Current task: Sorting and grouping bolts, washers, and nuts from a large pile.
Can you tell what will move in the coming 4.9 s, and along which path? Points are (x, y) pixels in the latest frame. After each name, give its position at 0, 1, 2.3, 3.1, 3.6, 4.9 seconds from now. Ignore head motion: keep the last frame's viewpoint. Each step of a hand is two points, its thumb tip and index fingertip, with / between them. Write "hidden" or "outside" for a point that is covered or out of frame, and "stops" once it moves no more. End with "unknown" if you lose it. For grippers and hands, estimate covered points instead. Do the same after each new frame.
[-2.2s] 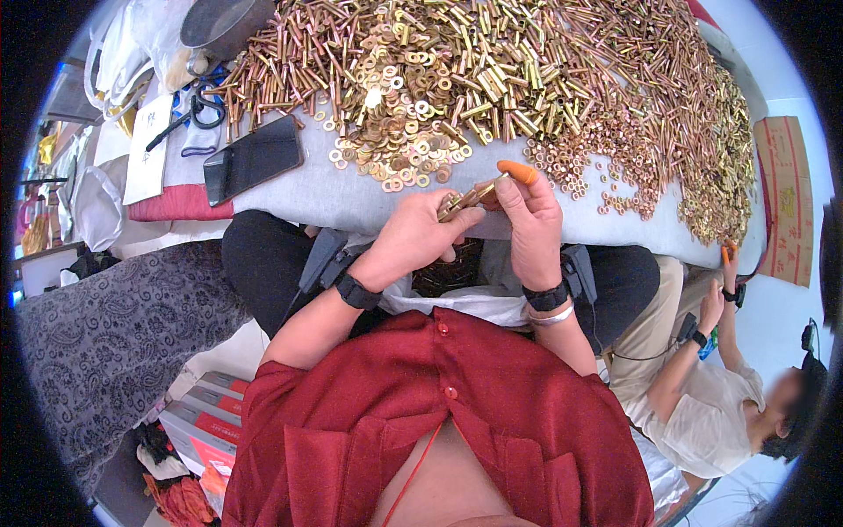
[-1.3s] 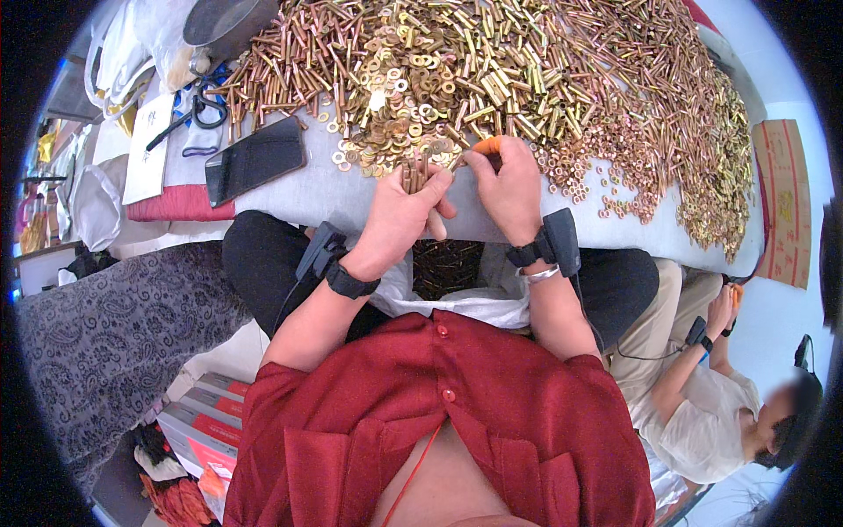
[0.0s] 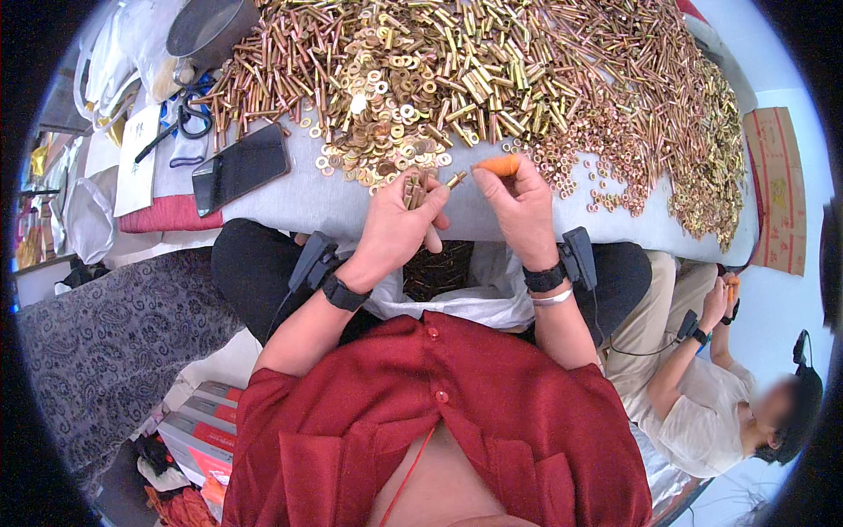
bunch of brass bolts: (415, 191) (412, 188) (422, 196) (398, 179) (399, 181) (420, 193)
brass sleeve anchor bolt: (454, 180) (450, 176) (454, 209) (454, 209) (454, 209) hidden
brass sleeve anchor bolt: hidden hidden hidden (438, 174) (442, 177) (457, 188)
left hand: (444, 192)/(440, 193) (445, 181)/(446, 184) (451, 208)/(450, 211) (432, 175)/(429, 178) (434, 179)/(429, 177) (450, 194)/(443, 189)
right hand: (477, 179)/(483, 175) (499, 162)/(464, 149) (471, 196)/(457, 179) (463, 170)/(470, 164) (462, 196)/(471, 183) (484, 178)/(484, 172)

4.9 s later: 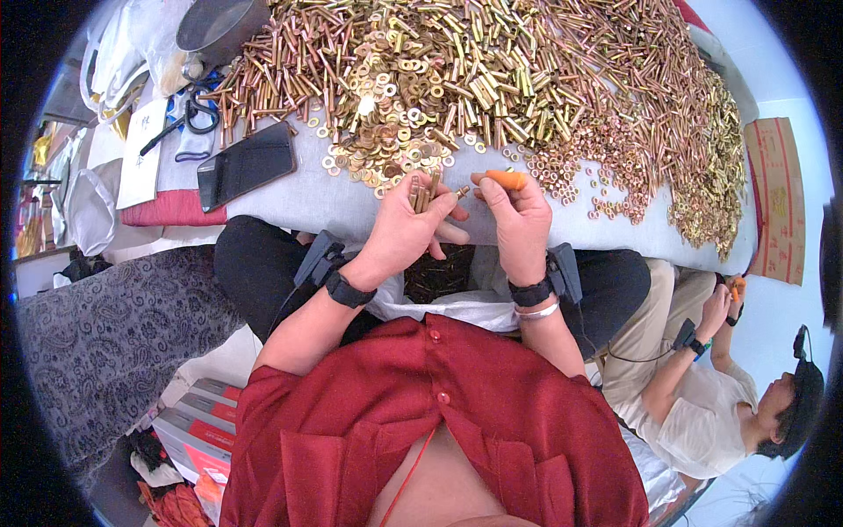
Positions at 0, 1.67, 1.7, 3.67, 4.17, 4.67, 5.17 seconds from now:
right hand: (487, 184)/(487, 178) (476, 184)/(468, 176) (476, 187)/(466, 176) (482, 166)/(490, 160) (479, 177)/(486, 174) (464, 203)/(474, 189) (509, 164)/(513, 155)

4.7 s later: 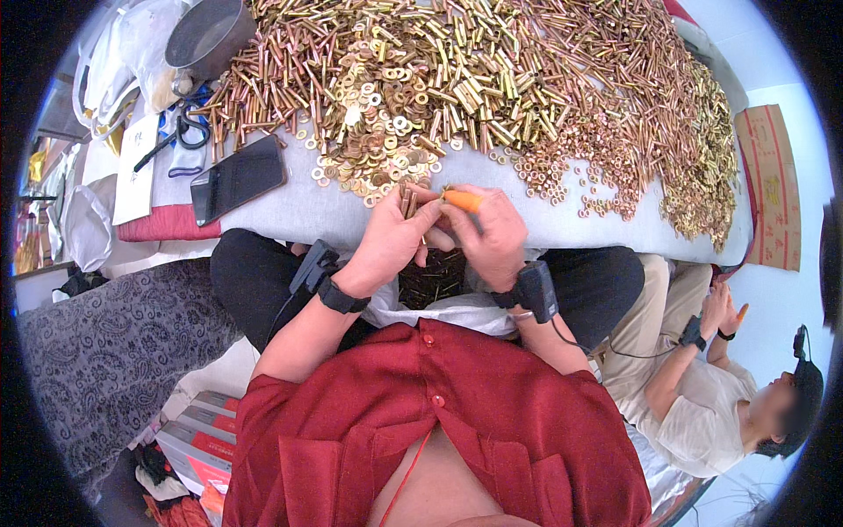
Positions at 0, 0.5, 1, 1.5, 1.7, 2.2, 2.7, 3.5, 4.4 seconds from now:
bunch of brass bolts: (408, 203) (410, 202) (421, 206) (418, 204) (422, 206) (412, 206) (407, 202) (426, 218) (390, 192)
brass sleeve anchor bolt: (443, 194) (442, 189) (446, 200) (451, 199) (452, 202) (459, 202) hidden hidden hidden
brass sleeve anchor bolt: hidden hidden hidden hidden hidden hidden hidden (448, 214) (430, 183)
left hand: (439, 201)/(437, 200) (436, 200)/(429, 195) (441, 208)/(434, 202) (447, 207)/(440, 202) (448, 209)/(441, 203) (450, 209)/(448, 202) (434, 206)/(443, 194) (456, 225)/(454, 232) (426, 192)/(424, 192)
right hand: (454, 208)/(464, 194) (498, 166)/(503, 158) (462, 197)/(461, 184) (463, 189)/(459, 188) (463, 191)/(465, 182) (531, 175)/(472, 194) (446, 156)/(448, 138) (475, 211)/(463, 197) (443, 171)/(453, 163)

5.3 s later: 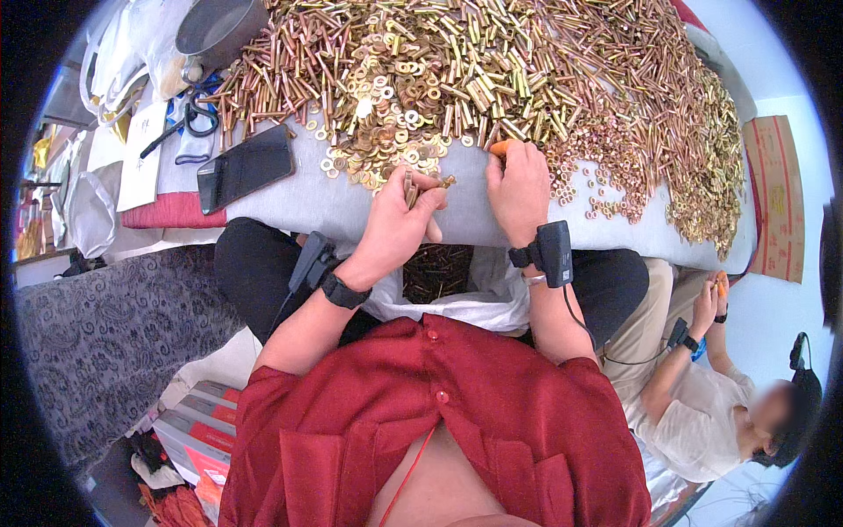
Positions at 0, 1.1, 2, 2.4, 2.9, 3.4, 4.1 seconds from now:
brass sleeve anchor bolt: (447, 182) (453, 184) (462, 196) (464, 201) (460, 194) (459, 187) (459, 187)
left hand: (439, 193)/(432, 190) (446, 198)/(435, 190) (454, 203)/(447, 198) (457, 207)/(452, 202) (453, 203)/(445, 197) (451, 198)/(445, 193) (451, 194)/(447, 191)
right hand: (492, 157)/(503, 149) (467, 182)/(466, 172) (469, 198)/(461, 180) (470, 206)/(463, 190) (472, 199)/(469, 179) (495, 185)/(467, 186) (512, 185)/(483, 177)

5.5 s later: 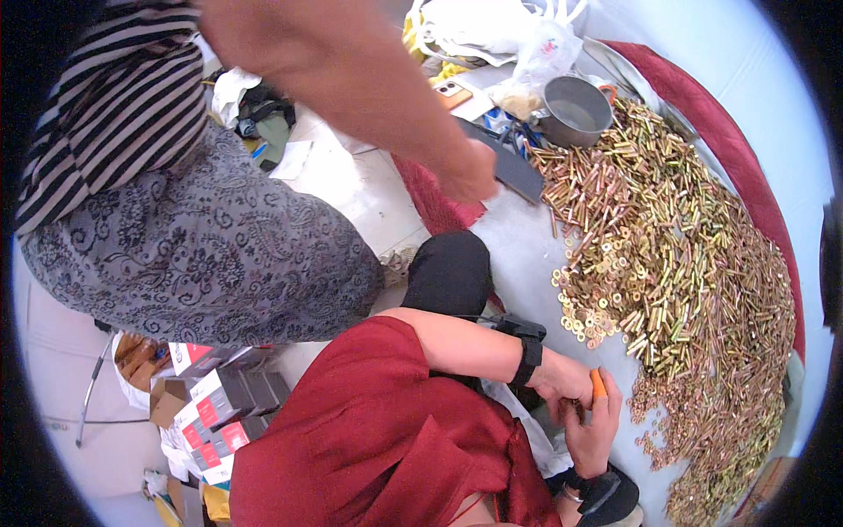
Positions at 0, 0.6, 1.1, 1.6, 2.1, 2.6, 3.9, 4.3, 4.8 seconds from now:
bunch of brass bolts: hidden (589, 322) (584, 332) (579, 342) (586, 315) (584, 326) (580, 336) (580, 346) (586, 334)
brass sleeve anchor bolt: hidden hidden (599, 348) (588, 349) (603, 330) (599, 342) (595, 351) (596, 352) (606, 353)
left hand: (592, 414)/(594, 418) (601, 335)/(600, 336) (597, 347)/(592, 347) (587, 361)/(584, 358) (599, 330)/(599, 330) (595, 340)/(592, 340) (589, 349)/(588, 344) (585, 354)/(587, 346) (596, 351)/(596, 348)
right hand: (570, 407)/(598, 371) (625, 353)/(639, 352) (607, 365)/(615, 350) (601, 375)/(608, 356) (606, 347)/(617, 344) (611, 358)/(618, 359) (612, 370)/(618, 360) (605, 360)/(610, 356) (621, 363)/(609, 348)

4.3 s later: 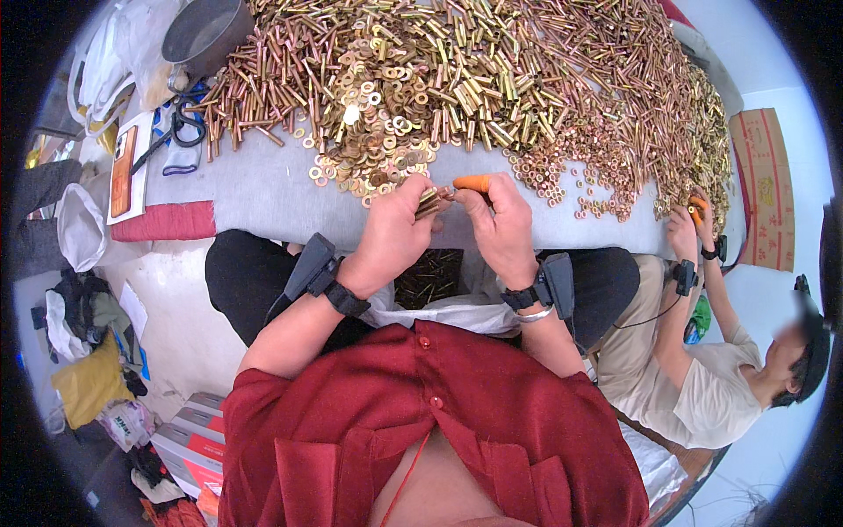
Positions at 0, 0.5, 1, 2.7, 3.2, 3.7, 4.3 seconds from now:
bunch of brass bolts: (427, 203) (419, 189) (424, 196) (356, 155) (402, 178) (405, 177) (417, 190)
brass sleeve anchor bolt: (448, 194) (457, 187) (466, 196) hidden hidden hidden hidden
left hand: (440, 204)/(434, 196) (446, 195)/(444, 190) (448, 194)/(454, 189) (379, 150)/(382, 144) (430, 178)/(433, 177) (431, 180)/(433, 177) (444, 192)/(443, 187)
right hand: (464, 193)/(466, 183) (481, 183)/(457, 177) (493, 165)/(483, 166) (420, 205)/(410, 171) (501, 179)/(506, 168) (507, 190)/(510, 179) (501, 182)/(506, 180)

